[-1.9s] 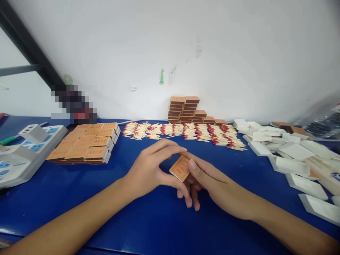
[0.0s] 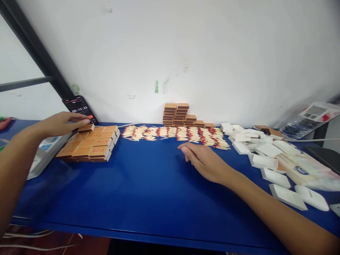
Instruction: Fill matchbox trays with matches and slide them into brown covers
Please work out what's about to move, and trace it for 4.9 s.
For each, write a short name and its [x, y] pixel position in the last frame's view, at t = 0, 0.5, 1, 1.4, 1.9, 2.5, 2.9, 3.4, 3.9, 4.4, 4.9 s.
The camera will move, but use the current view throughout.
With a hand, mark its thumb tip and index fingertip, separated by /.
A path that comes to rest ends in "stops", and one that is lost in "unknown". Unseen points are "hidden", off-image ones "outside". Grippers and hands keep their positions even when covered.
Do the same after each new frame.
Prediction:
white matchbox tray: hidden hidden hidden hidden hidden hidden [228, 131] [230, 131] [206, 140] [177, 165] [177, 165]
right hand: [182, 147]/[179, 155] [181, 149]/[183, 158] [181, 149]/[188, 162] [181, 149]/[189, 163] [220, 130]/[220, 133] [205, 124]/[216, 127] [224, 129]/[231, 129] [229, 131]/[235, 134] [211, 139]/[216, 143] [212, 146]/[215, 149] [218, 151]/[223, 153]

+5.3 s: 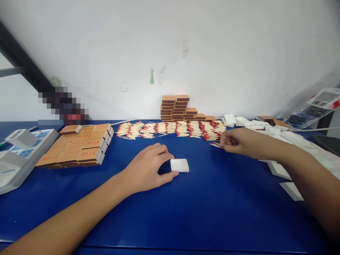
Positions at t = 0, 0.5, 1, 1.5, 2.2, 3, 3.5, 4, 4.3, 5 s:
white matchbox tray: [180, 166] [182, 165] [184, 168] [185, 170] [183, 167] [186, 165] [184, 167] stops
red-tipped match: [218, 145] [192, 156] [185, 168] [185, 173] [185, 173] [185, 173] hidden hidden hidden hidden
red-tipped match: hidden hidden [216, 147] [217, 147] [218, 146] [190, 160] [184, 169] hidden hidden hidden
left hand: [176, 173]/[175, 163] [180, 173]/[179, 162] [183, 174]/[182, 164] [183, 176]/[181, 165] [180, 175]/[178, 165] [184, 172]/[180, 162] [182, 173]/[179, 163] stops
right hand: [222, 150]/[227, 151] [193, 159]/[198, 161] [191, 171]/[193, 172] [200, 156]/[199, 160] [219, 146]/[225, 150] [191, 160]/[193, 163] [211, 143]/[215, 146] [221, 144]/[227, 148] [218, 141]/[225, 146] [219, 146]/[225, 149]

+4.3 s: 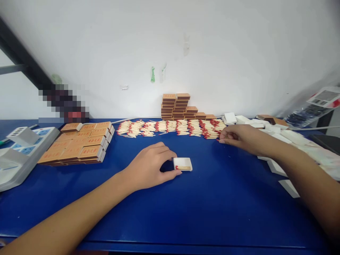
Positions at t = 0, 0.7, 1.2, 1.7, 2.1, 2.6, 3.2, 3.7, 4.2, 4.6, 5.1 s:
red-tipped match: [223, 142] [222, 144] [206, 145] [187, 164] [187, 164] [185, 165] hidden hidden hidden hidden hidden
red-tipped match: hidden hidden hidden [230, 142] [230, 142] [230, 142] [228, 142] [228, 141] [227, 140] [227, 140] [218, 142]
right hand: [218, 139]/[225, 143] [219, 144]/[225, 147] [202, 145]/[208, 149] [186, 163]/[188, 165] [188, 163]/[190, 166] [231, 136]/[230, 138] [228, 142]/[233, 144] [225, 141]/[230, 142] [225, 141]/[229, 142] [224, 141]/[228, 142] [214, 142]/[220, 145]

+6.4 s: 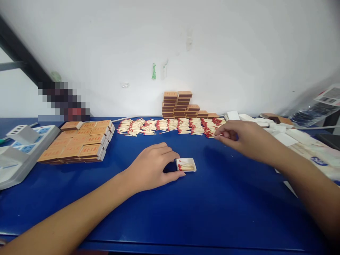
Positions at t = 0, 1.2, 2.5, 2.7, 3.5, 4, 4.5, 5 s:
red-tipped match: hidden [214, 138] [209, 139] [189, 155] hidden hidden hidden hidden
red-tipped match: hidden hidden hidden hidden [214, 138] [198, 148] [187, 162] [187, 161]
right hand: [214, 138]/[216, 140] [214, 137]/[217, 140] [205, 139]/[211, 143] [191, 152]/[193, 156] [215, 137]/[219, 140] [203, 146]/[207, 150] [192, 162]/[193, 163] [194, 157]/[197, 160]

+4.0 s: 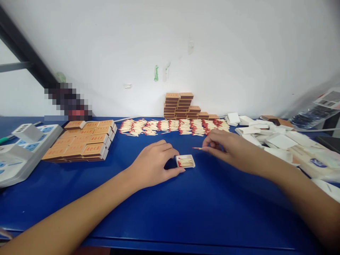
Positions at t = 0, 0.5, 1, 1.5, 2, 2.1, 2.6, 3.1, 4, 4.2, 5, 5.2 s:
red-tipped match: [199, 148] [188, 162] [188, 161] hidden hidden hidden hidden hidden hidden hidden hidden hidden
right hand: [204, 147]/[207, 151] [193, 162]/[194, 163] [195, 157]/[198, 160] [214, 136]/[220, 139] [213, 139]/[217, 141] [213, 139]/[216, 140] [212, 139]/[218, 142] [212, 140]/[219, 143] [212, 142]/[219, 145] [211, 142]/[218, 146] [214, 137]/[217, 140] [213, 139]/[218, 142]

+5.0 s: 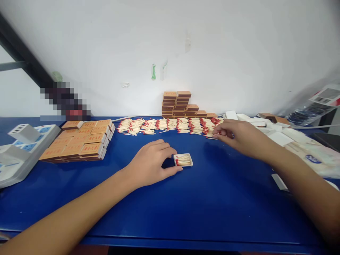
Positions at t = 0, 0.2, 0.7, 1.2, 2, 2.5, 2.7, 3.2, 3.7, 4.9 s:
red-tipped match: [212, 138] [212, 138] [199, 144] hidden hidden hidden hidden hidden hidden hidden
red-tipped match: hidden hidden hidden hidden [209, 139] [185, 157] [184, 159] hidden hidden hidden
right hand: [211, 135]/[214, 138] [210, 137]/[216, 140] [199, 144]/[203, 147] [201, 142]/[204, 145] [210, 137]/[213, 141] [190, 155]/[190, 158] [188, 157]/[187, 160] [213, 135]/[214, 138] [211, 134]/[211, 136] [210, 138]/[213, 142]

